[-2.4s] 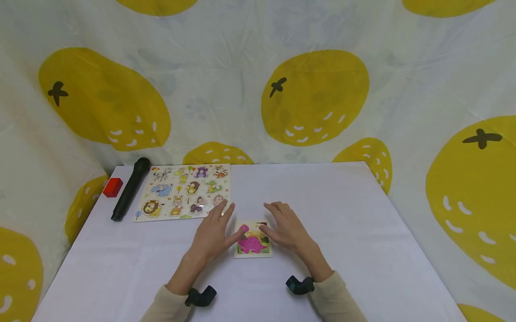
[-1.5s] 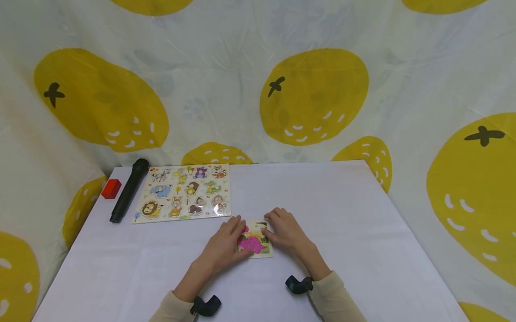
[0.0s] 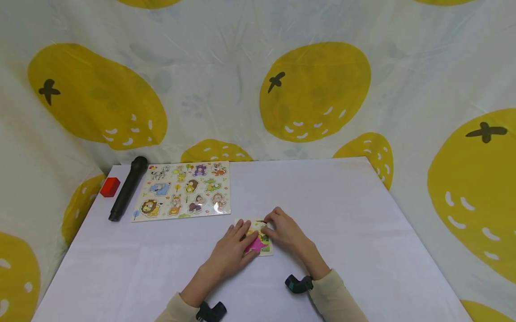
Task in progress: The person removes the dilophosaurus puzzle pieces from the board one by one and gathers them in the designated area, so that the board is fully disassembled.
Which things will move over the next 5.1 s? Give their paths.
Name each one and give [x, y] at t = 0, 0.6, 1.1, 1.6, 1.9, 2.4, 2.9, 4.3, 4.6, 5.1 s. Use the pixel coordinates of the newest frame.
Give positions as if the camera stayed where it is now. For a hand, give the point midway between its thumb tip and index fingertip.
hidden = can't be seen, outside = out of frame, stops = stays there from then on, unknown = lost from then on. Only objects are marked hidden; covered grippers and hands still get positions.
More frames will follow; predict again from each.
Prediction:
cream puzzle piece with dark green foliage: [262, 224] [262, 224] [260, 223] [265, 217] [271, 206] [284, 195] [293, 187] stops
right hand: [269, 227] [270, 224] [268, 224] [273, 215] [279, 204] [293, 193] [302, 184] [301, 185] [292, 190] [277, 203]

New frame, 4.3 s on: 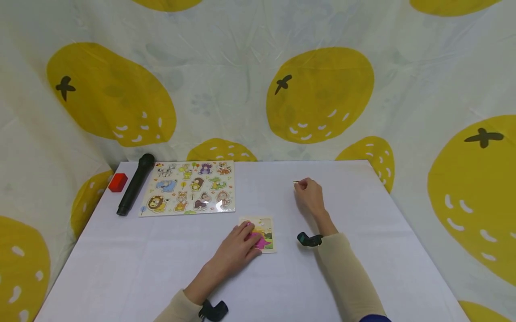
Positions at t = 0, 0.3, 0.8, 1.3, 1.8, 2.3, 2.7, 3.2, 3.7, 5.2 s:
cream puzzle piece with small pink patch: [257, 223] [257, 223] [257, 223] [257, 223] [257, 223] [257, 223] [257, 223] [257, 223] [257, 223] [262, 207]
right hand: [304, 185] [296, 190] [280, 202] [271, 214] [268, 224] [267, 225] [268, 224] [268, 224] [264, 224] [274, 205]

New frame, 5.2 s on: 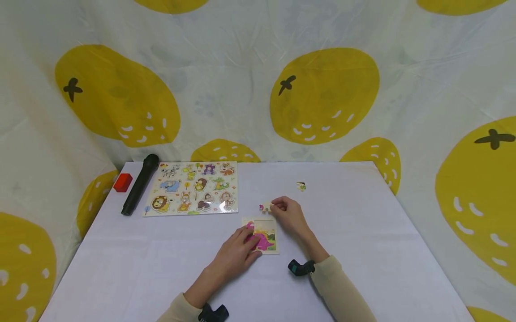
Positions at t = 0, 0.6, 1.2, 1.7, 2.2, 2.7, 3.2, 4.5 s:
cream puzzle piece with small pink patch: [265, 207] [278, 194] [285, 189] [287, 187] stops
right hand: [277, 206] [289, 193] [296, 187] [294, 190] [294, 186] [295, 186] [289, 192] [260, 225]

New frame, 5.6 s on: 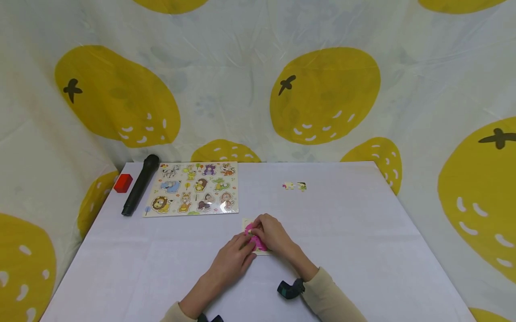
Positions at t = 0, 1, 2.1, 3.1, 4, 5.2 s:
puzzle piece with pink dinosaur head: [250, 227] [249, 227] [250, 227] [268, 198] [277, 188] [276, 187]
right hand: [258, 230] [256, 229] [256, 228] [275, 197] [285, 184] [281, 190]

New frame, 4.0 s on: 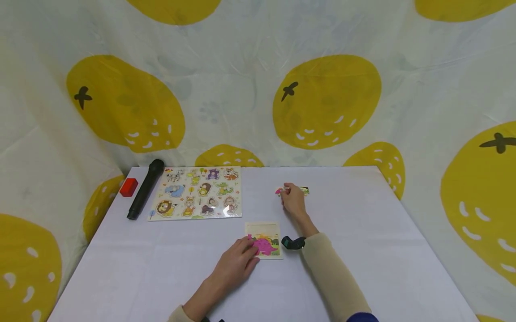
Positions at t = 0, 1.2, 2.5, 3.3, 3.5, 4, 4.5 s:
left hand: [264, 256] [264, 255] [268, 255] [275, 261] stops
right hand: [288, 188] [284, 194] [277, 235] [279, 239] stops

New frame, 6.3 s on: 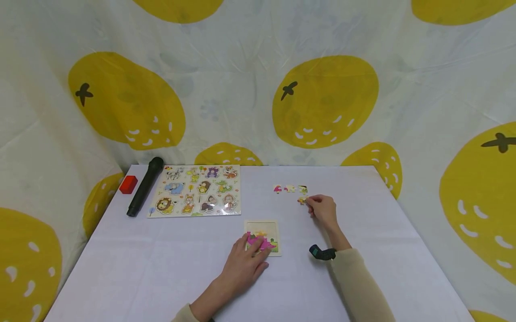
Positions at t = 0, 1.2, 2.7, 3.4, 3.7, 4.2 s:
left hand: [275, 259] [266, 253] stops
right hand: [313, 200] [314, 198] [274, 227] [270, 236] stops

